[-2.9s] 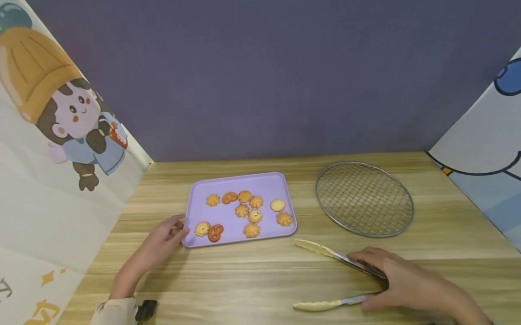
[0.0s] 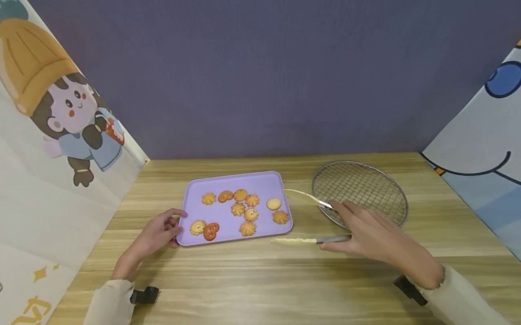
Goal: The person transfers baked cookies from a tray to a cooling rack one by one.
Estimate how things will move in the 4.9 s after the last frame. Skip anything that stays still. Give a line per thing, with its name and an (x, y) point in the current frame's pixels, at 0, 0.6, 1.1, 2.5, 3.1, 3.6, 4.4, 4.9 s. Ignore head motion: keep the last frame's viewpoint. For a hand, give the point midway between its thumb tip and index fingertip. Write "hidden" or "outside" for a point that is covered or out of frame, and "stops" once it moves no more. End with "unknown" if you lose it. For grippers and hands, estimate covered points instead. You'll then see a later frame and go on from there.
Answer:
metal tongs with yellow tips: (334, 224) (325, 215) (318, 210) (316, 214) (320, 212) (330, 207) (346, 196) (355, 186)
golden flower-shaped cookie: (280, 218) (280, 218) (280, 218) (278, 216) (278, 212) (286, 205) (303, 189) (311, 178)
right hand: (331, 225) (319, 215) (315, 219) (314, 221) (316, 217) (325, 211) (343, 199) (351, 187)

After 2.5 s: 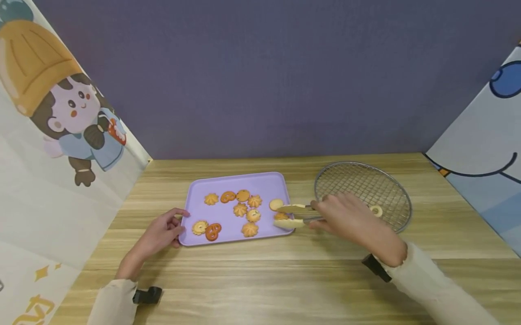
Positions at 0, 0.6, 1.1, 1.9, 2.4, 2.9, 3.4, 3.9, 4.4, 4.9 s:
metal tongs with yellow tips: (319, 215) (323, 213) (334, 209) (350, 197) (359, 187) (365, 178) (372, 176) (374, 177) (374, 180) (372, 181)
golden flower-shaped cookie: (281, 217) (281, 214) (289, 206) (306, 190) (315, 179) (326, 167) (335, 163) (340, 166) stops
right hand: (318, 223) (319, 219) (328, 213) (346, 200) (355, 188) (363, 181) (370, 179) (373, 180) (373, 183) (372, 185)

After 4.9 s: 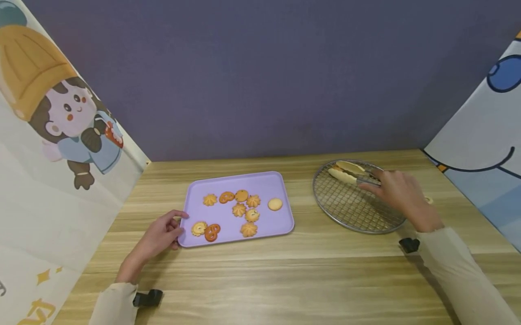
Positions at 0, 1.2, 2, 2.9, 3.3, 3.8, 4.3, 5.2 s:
metal tongs with yellow tips: (370, 179) (357, 184) (328, 200) (312, 199) (311, 201) (312, 201) (319, 200) (344, 196)
golden flower-shaped cookie: (336, 168) (332, 189) stops
pale round cookie: (275, 204) (275, 204) (275, 204) (275, 204) (274, 205) (274, 203) (277, 201) (298, 190)
right hand: (370, 182) (354, 185) (325, 202) (310, 206) (311, 208) (311, 208) (314, 204) (339, 198)

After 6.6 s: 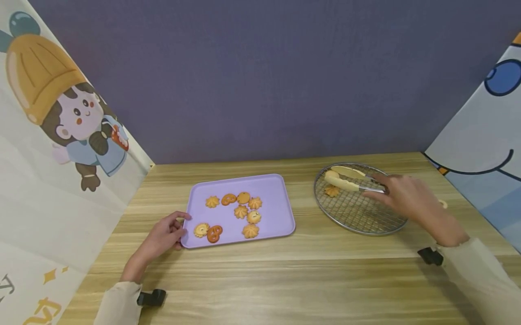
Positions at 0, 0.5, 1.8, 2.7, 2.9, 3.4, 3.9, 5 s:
metal tongs with yellow tips: (374, 185) (377, 182) (377, 186) (377, 185) (378, 186) (377, 184) (353, 187) (307, 205)
pale round cookie: (331, 176) (338, 173) (341, 176) stops
right hand: (371, 189) (375, 183) (375, 189) (376, 188) (376, 187) (374, 186) (351, 188) (303, 208)

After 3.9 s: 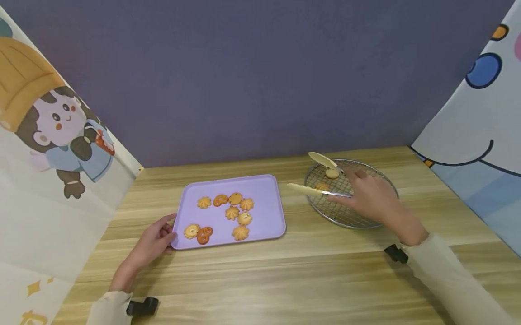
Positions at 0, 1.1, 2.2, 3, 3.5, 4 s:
metal tongs with yellow tips: (342, 183) (297, 203) (283, 201) (282, 204) (289, 206) (298, 207)
golden flower-shaped cookie: (247, 204) (247, 204) (247, 204) (248, 201) (250, 200) (257, 199)
right hand: (340, 184) (294, 206) (282, 206) (280, 208) (286, 207) (295, 209)

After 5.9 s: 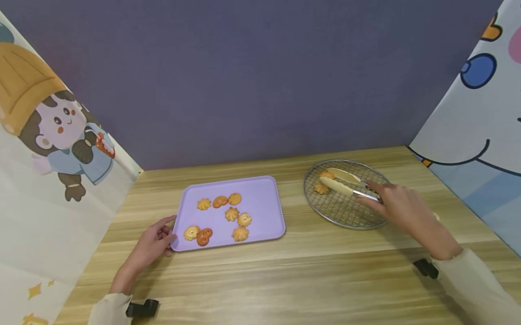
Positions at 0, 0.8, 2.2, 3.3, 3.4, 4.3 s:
metal tongs with yellow tips: (370, 191) (382, 184) (385, 184) (365, 186) (360, 186) (339, 195)
golden flower-shaped cookie: (327, 175) (345, 168) (350, 170) stops
right hand: (367, 195) (380, 186) (384, 190) (361, 187) (357, 189) (336, 196)

